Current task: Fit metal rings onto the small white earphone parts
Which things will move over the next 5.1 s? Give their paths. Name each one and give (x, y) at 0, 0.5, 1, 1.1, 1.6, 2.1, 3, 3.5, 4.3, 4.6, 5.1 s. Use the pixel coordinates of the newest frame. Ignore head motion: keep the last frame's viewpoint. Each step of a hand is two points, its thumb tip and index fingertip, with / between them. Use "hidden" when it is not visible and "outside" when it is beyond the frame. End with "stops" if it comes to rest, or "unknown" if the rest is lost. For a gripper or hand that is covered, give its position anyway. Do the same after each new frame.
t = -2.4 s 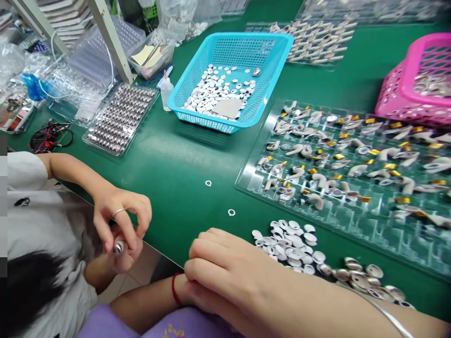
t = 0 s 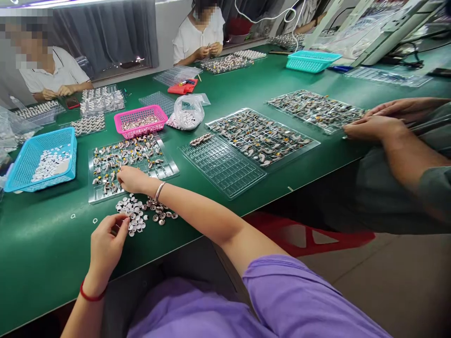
white earphone part with orange flex cable: (119, 178) (146, 221) (158, 239) (158, 240) (157, 244) (160, 243) (168, 242) (179, 228) (162, 223) (167, 225) (173, 237)
small white ring-shaped liner: hidden hidden hidden hidden hidden hidden (150, 243) (146, 236) (141, 227) (103, 247) (106, 246)
left hand: (130, 218)/(130, 219) (143, 228)/(141, 225) (154, 246)/(153, 244) (153, 247)/(154, 245) (150, 251)/(152, 250) (150, 250)/(153, 250) (145, 244)/(148, 251) (148, 217)/(146, 214) (141, 208)/(144, 208) (139, 219)/(141, 212) (143, 237)/(147, 227)
right hand: (124, 182)/(122, 185) (137, 219)/(135, 220) (159, 247)/(152, 238) (160, 249)/(150, 238) (155, 247)/(158, 248) (158, 247)/(163, 249) (164, 252)/(168, 250) (173, 236)/(179, 235) (151, 228)/(158, 228) (154, 228)/(161, 231) (162, 240)/(167, 244)

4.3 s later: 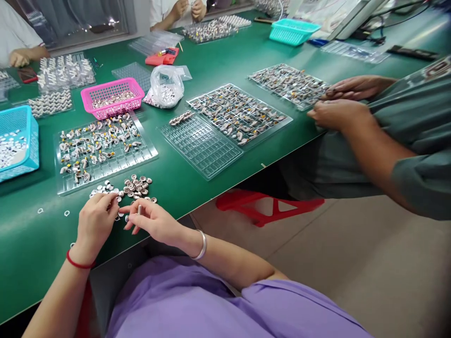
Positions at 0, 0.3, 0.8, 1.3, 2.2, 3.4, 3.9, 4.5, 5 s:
white earphone part with orange flex cable: (137, 212) (140, 215) (146, 227) (149, 237) (141, 236) (137, 242) (143, 253) (144, 237) (142, 238)
small white ring-shaped liner: (117, 218) (72, 246) (74, 245) (74, 245) (74, 245) (74, 245) hidden hidden hidden
left hand: (115, 199)/(119, 198) (112, 211)/(113, 203) (117, 229)/(120, 219) (127, 238)/(124, 229) (134, 247)/(132, 240) (136, 245)/(137, 237) (134, 246)/(134, 237) (137, 247)/(137, 239) (136, 247)/(138, 240)
right hand: (124, 219)/(133, 218) (125, 220)/(135, 221) (133, 233)/(140, 234) (140, 248)/(145, 247) (138, 242)/(144, 245) (142, 258)/(138, 261) (142, 254)/(141, 262) (140, 241)/(145, 246) (140, 242)/(144, 247)

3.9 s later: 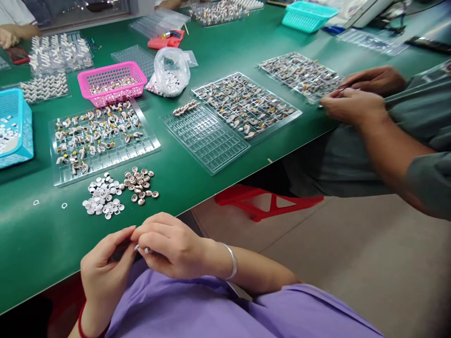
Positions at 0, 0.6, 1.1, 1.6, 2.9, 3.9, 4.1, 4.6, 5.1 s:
white earphone part with orange flex cable: (143, 249) (144, 232) (143, 234) (143, 234) (146, 238) (152, 246) (156, 235) (165, 202) (152, 210)
left hand: (134, 242)/(133, 232) (136, 242)/(137, 234) (136, 242)/(138, 235) (136, 243)/(134, 233) (137, 246)/(121, 240) (139, 253)/(123, 256) (142, 242)/(133, 237) (143, 200)/(139, 204) (130, 208)/(132, 203)
right hand: (143, 251)/(142, 259) (141, 237)/(146, 242) (140, 238)/(144, 243) (140, 239)/(144, 242) (141, 247)/(139, 243) (144, 254)/(146, 253) (149, 240)/(152, 240) (157, 208)/(157, 204) (142, 219)/(148, 213)

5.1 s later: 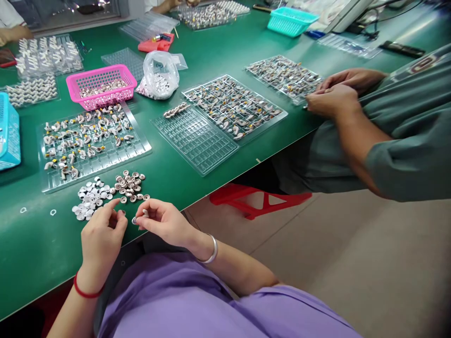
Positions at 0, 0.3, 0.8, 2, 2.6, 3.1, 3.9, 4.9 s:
white earphone part with orange flex cable: (142, 215) (139, 223) (138, 226) (137, 235) (137, 235) (141, 239) (139, 232) (141, 238)
round metal ring cap: (123, 213) (129, 229) (128, 234) (130, 238) (130, 240) (134, 248) (132, 242) (133, 244)
left hand: (121, 213)/(124, 208) (125, 225)/(125, 221) (127, 238)/(127, 227) (130, 241)/(130, 233) (132, 244)/(130, 237) (134, 253)/(130, 249) (132, 243)/(135, 240) (129, 246)/(133, 240)
right hand: (132, 224)/(139, 217) (129, 234)/(135, 227) (129, 237)/(135, 233) (134, 239)/(140, 243) (132, 243)/(139, 242) (130, 262)/(137, 240) (132, 247)/(133, 236) (135, 250)/(131, 237)

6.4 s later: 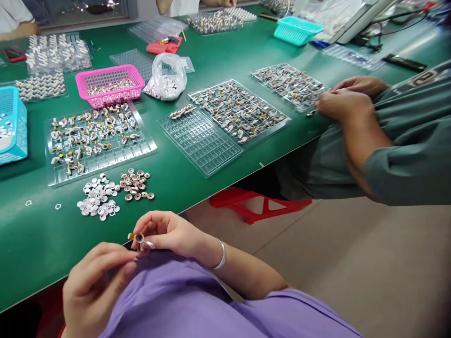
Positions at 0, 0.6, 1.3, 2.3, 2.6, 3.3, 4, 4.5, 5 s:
left hand: (134, 260)/(135, 255) (131, 245)/(132, 241) (138, 245)/(134, 247) (138, 247)/(135, 237) (140, 248)/(138, 239) (149, 254)/(144, 242) (142, 248)/(141, 238) (140, 247)/(140, 233) (140, 248)/(138, 237)
right hand: (144, 245)/(135, 235) (142, 249)/(140, 234) (141, 249)/(142, 237) (144, 260)/(142, 241) (148, 247)/(138, 245) (150, 251)/(137, 252) (150, 242)/(145, 251) (141, 250)/(139, 249) (145, 244)/(142, 248)

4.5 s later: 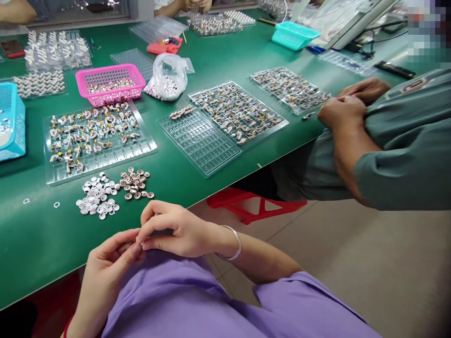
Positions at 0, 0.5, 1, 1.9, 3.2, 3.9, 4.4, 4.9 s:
white earphone part with orange flex cable: (142, 245) (140, 242) hidden hidden (147, 239) (148, 238) (145, 241) (143, 241)
left hand: (141, 245)/(140, 232) (141, 246)/(138, 236) (144, 250)/(143, 240) (147, 250)/(145, 241) (148, 246)/(142, 236) (143, 250)/(144, 238) (145, 247)/(141, 240) (141, 247)/(141, 239)
right hand: (142, 248)/(140, 247) (145, 243)/(142, 246) (146, 246)/(138, 252) (148, 244)/(145, 252) (146, 246)/(149, 239) (144, 246)/(147, 240) (146, 242)/(145, 239) (147, 249)/(142, 239)

